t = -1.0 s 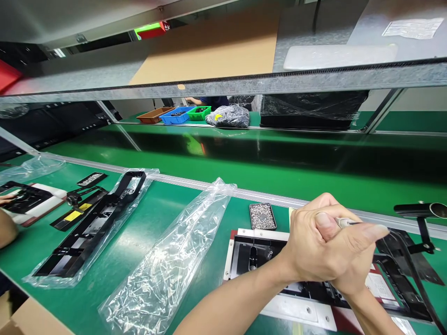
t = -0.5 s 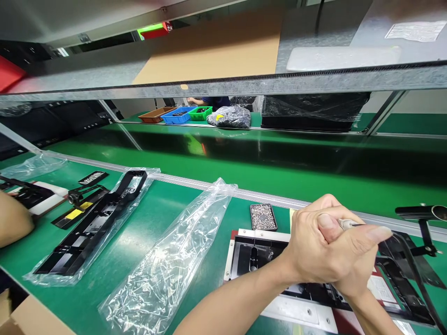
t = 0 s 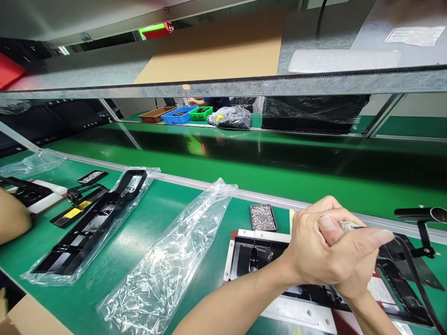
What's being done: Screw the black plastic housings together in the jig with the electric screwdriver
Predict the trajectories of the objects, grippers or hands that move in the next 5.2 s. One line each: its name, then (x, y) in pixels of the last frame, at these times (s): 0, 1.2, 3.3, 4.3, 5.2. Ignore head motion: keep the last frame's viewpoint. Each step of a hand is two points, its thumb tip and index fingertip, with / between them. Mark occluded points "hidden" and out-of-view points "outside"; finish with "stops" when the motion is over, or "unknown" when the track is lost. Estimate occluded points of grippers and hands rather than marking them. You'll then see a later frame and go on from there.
yellow corded electric screwdriver: (346, 227) (345, 227) (346, 228) (336, 241) (339, 243)
left hand: (410, 229)/(368, 247) (408, 234)/(370, 247) (403, 234)/(368, 249) (265, 238)/(271, 231) (260, 262)/(265, 257)
right hand: (318, 215)/(329, 240) (313, 215)/(318, 236) unknown

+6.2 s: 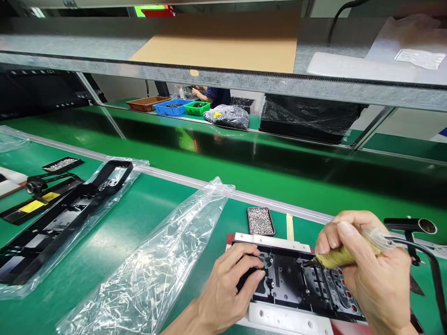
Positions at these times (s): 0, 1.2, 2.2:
right hand: (337, 224)/(336, 227) (357, 222)/(368, 272) (357, 223)/(364, 272)

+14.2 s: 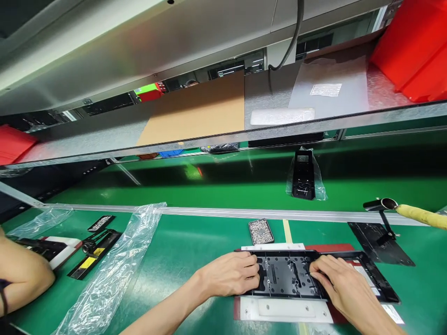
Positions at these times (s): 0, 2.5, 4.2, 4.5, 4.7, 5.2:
yellow corded electric screwdriver: (421, 215) (421, 215) (421, 215) (371, 253) (341, 276) (326, 274)
clear plastic bag: (119, 273) (169, 277) stops
left hand: (257, 277)/(251, 279) (212, 300)/(210, 279) (301, 305)/(304, 281) (271, 293)/(279, 278) (265, 295)/(273, 282) (262, 293)/(270, 282)
right hand: (314, 269)/(315, 275) (283, 237)/(284, 244) unknown

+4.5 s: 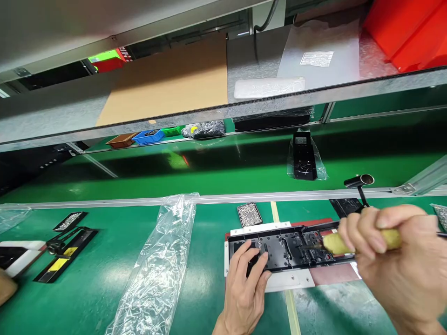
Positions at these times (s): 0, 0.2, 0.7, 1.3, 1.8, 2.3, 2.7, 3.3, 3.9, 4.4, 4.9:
yellow corded electric screwdriver: (355, 217) (328, 249) (313, 248) (308, 249) (303, 246) (301, 244) (301, 245) (299, 244) (300, 245) stops
left hand: (260, 270)/(268, 256) (255, 272)/(262, 260) (252, 271)/(260, 260) (252, 271)/(260, 261) (250, 272)/(258, 261) (247, 211)/(248, 212) (252, 212)/(247, 214) (251, 214)/(247, 216) (249, 212)/(247, 214) (249, 212)/(252, 215) (281, 236)/(282, 241)

